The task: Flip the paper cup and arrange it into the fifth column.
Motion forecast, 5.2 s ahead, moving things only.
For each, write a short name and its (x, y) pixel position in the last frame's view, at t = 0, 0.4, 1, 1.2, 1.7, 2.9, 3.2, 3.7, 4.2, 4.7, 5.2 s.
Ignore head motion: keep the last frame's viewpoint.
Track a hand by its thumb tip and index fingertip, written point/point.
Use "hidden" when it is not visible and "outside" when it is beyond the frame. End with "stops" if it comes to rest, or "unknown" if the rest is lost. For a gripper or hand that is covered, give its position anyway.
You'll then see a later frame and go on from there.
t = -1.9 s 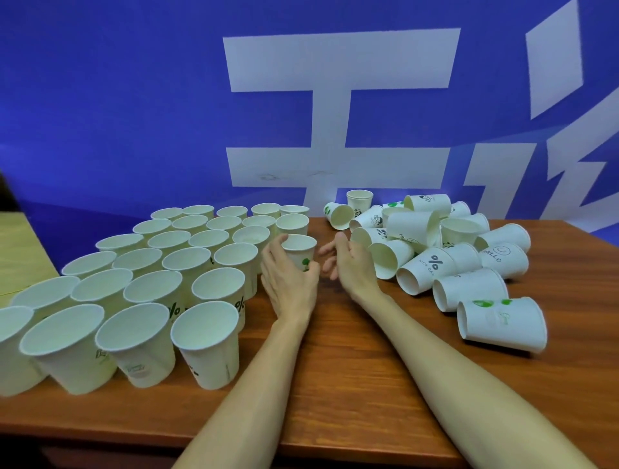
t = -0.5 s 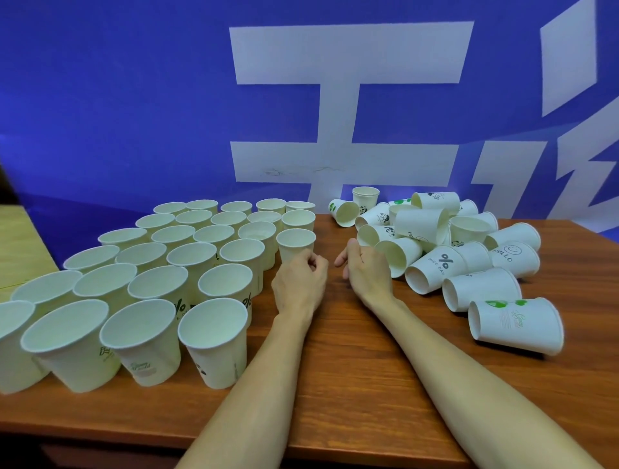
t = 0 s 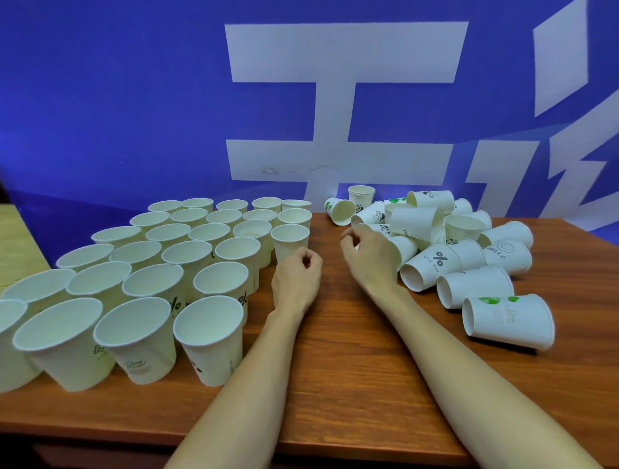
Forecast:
white paper cup with black drawing: (403, 250) (400, 251) (353, 242) (344, 247) (334, 258) (303, 257) (284, 266) stops
white paper cup with smiley print: (415, 223) (415, 223) (415, 223) (415, 223) (415, 223) (415, 223) (415, 223) (395, 248) (392, 248) (382, 236) (358, 234)
left hand: (314, 253)/(320, 260) (322, 256)/(328, 262) (356, 265)/(334, 228) (356, 264)/(332, 221) (347, 266)/(314, 226) (304, 258)/(293, 227) (340, 254)/(343, 247) (350, 283)/(358, 285) (348, 286)/(356, 288) (347, 287)/(355, 288) (347, 268)/(342, 238)
right hand: (349, 236)/(342, 242) (385, 245)/(372, 229) (373, 230)/(356, 216) (359, 232)/(347, 216) (342, 244)/(334, 239) (338, 254)/(325, 267) (368, 216)/(361, 226) (391, 249)/(400, 228) (392, 255)/(391, 229) (378, 250)/(384, 222) (365, 216)/(355, 225)

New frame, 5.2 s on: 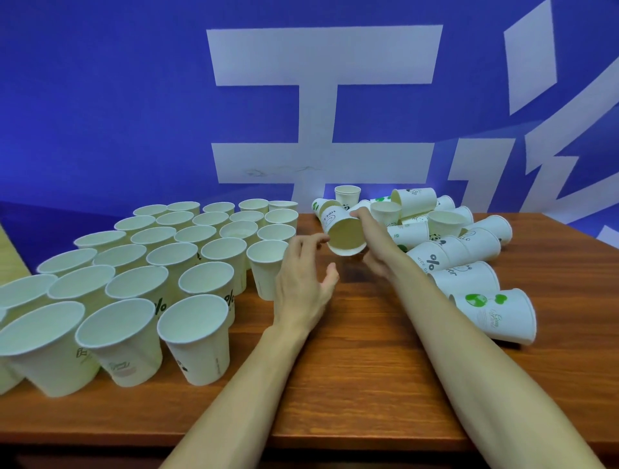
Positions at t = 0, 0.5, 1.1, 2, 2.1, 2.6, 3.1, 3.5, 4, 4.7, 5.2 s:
white paper cup with smiley print: (342, 231) (345, 262) (339, 282) (283, 290) (283, 289) (265, 291) stops
white paper cup with panda print: (357, 232) (357, 232) (357, 232) (357, 232) (357, 232) (357, 232) (346, 231) (344, 231) (342, 225) (361, 276) (338, 337)
left hand: (333, 264)/(326, 235) (345, 285)/(346, 248) (348, 291)/(339, 256) (288, 277)/(287, 265) (290, 276)/(291, 260) (353, 290)/(362, 283) (343, 287)/(353, 289) (342, 283)/(351, 284) (343, 283)/(353, 283) (352, 278)/(353, 243) (360, 317)/(352, 305)
right hand: (349, 214)/(340, 223) (332, 226)/(324, 262) (355, 226)/(336, 253) (339, 232)/(326, 262) (340, 232)/(327, 262) (356, 224)/(350, 234) (349, 234)/(352, 207) (349, 242)/(338, 212) (335, 241)/(342, 207) (333, 271)/(345, 250) (356, 302)/(339, 292)

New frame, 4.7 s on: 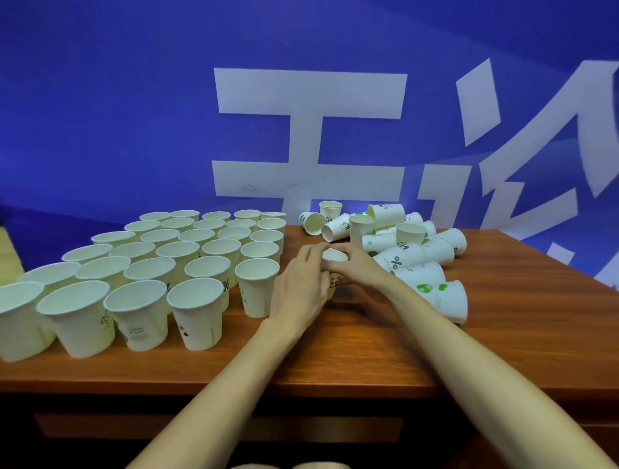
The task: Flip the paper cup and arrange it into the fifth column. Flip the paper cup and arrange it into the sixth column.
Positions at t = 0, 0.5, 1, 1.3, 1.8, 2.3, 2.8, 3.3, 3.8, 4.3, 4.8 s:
white paper cup with panda print: (334, 267) (312, 308) (264, 321) (261, 317) (254, 311) stops
white paper cup with green leaf print: (442, 300) (442, 300) (442, 300) (442, 300) (442, 300) (439, 301) (357, 267) (344, 274) (345, 235) (312, 225) (299, 224)
left hand: (326, 268)/(327, 241) (329, 294)/(324, 286) (283, 303)/(284, 285) (277, 298)/(279, 282) (342, 302)/(350, 294) (358, 322)/(364, 321) (361, 298)/(337, 274) (325, 269)/(322, 259) (314, 257)/(312, 250) (315, 253)/(323, 252) (316, 252)/(323, 251)
right hand: (311, 264)/(324, 250) (330, 291)/(317, 284) (326, 279)/(319, 301) (328, 277)/(319, 299) (363, 277)/(355, 265) (409, 312)/(390, 291) (353, 247)/(362, 226) (350, 294)/(349, 275) (334, 251)/(346, 240) (303, 242)/(314, 231) (294, 238)/(308, 227)

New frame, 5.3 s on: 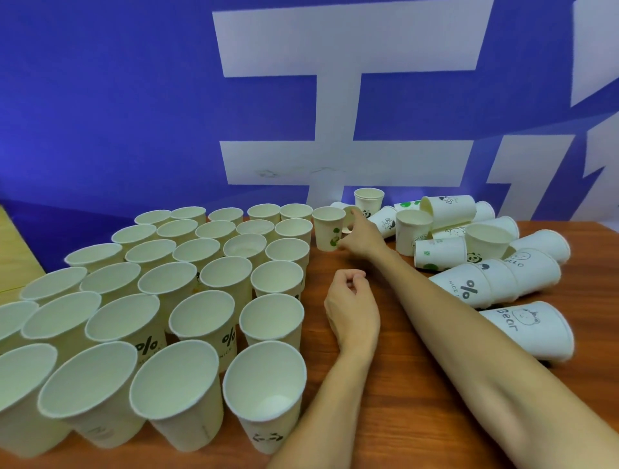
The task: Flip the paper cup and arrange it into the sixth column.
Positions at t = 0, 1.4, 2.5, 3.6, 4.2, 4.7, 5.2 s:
white paper cup with green leaf print: (328, 228) (333, 216) stops
white paper cup with green leaf print: (342, 209) (340, 185) (334, 246) (340, 242) stops
white paper cup with panda print: (368, 201) (368, 201) (368, 201) (362, 206) (361, 205) (372, 190) (389, 238)
left hand: (354, 274)/(365, 270) (388, 271)/(397, 274) (359, 277)/(372, 280) (366, 276)/(379, 279) (370, 276)/(381, 281) (405, 278)/(415, 281) (404, 246)/(399, 183)
right hand: (337, 245)/(346, 214) (353, 175)/(353, 169) (349, 239)/(333, 235) (366, 200)/(357, 195) (369, 203)/(365, 203) (400, 178)/(392, 179) (396, 233)/(390, 239)

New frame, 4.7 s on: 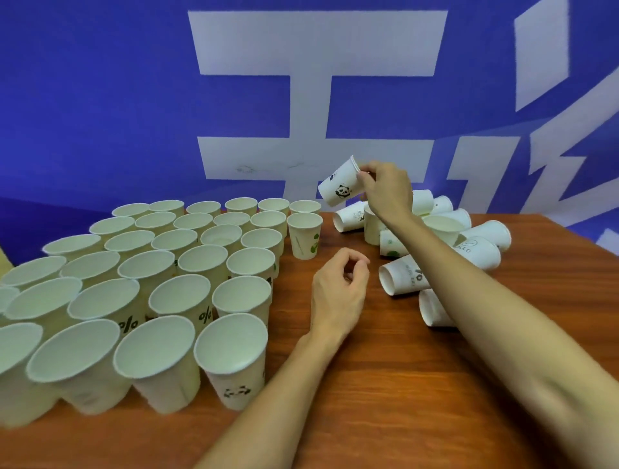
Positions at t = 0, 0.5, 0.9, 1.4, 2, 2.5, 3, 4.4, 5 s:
white paper cup with panda print: (341, 184) (353, 227) (317, 256) (309, 227) (314, 236) (303, 256) (302, 255) (305, 241) (305, 241)
white paper cup with bright green leaves: hidden hidden (372, 264) (419, 228) (393, 272) (383, 279) (373, 283) (321, 303) (301, 365)
left hand: (363, 260)/(372, 262) (361, 232)/(356, 176) (334, 258)/(327, 202) (326, 234)/(316, 201) (326, 229)/(309, 230) (316, 246)/(307, 239) (314, 231)/(311, 227) (307, 268)/(307, 258) (340, 266)/(345, 260)
right hand: (364, 173)/(358, 174) (356, 221)/(350, 226) (345, 249)/(341, 258) (397, 217)/(388, 220) (359, 249)/(363, 258) (353, 256)/(352, 263) (347, 263)/(344, 267) (349, 271)/(338, 276) (399, 274)/(390, 258)

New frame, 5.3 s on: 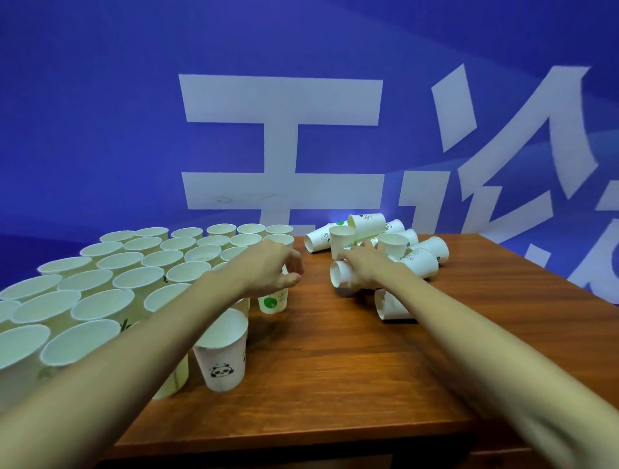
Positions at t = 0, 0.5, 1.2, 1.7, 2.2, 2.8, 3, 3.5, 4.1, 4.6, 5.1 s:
white paper cup with percent sign: (352, 274) (328, 250) (303, 250) (293, 295) (268, 317) (266, 329) stops
white paper cup with bear print: (399, 304) (399, 304) (399, 304) (399, 304) (399, 304) (399, 304) (399, 304) (391, 304) (332, 283) (328, 288) (327, 292)
left hand: (302, 271)/(307, 265) (299, 271)/(303, 249) (304, 259)/(285, 217) (296, 283)/(293, 278) (280, 304)/(283, 293) (300, 289)/(297, 277) (314, 292)/(312, 282) (320, 302)/(317, 293) (320, 290)/(307, 285) (309, 281)/(308, 288) (310, 279)/(307, 293)
right hand: (343, 283)/(340, 268) (325, 265)/(323, 238) (315, 249)/(304, 251) (309, 308)/(300, 294) (314, 304)/(302, 307) (337, 292)/(326, 281) (365, 295)/(352, 274) (370, 299)/(358, 284) (347, 267)/(343, 270) (345, 283)/(337, 277) (344, 288)/(336, 282)

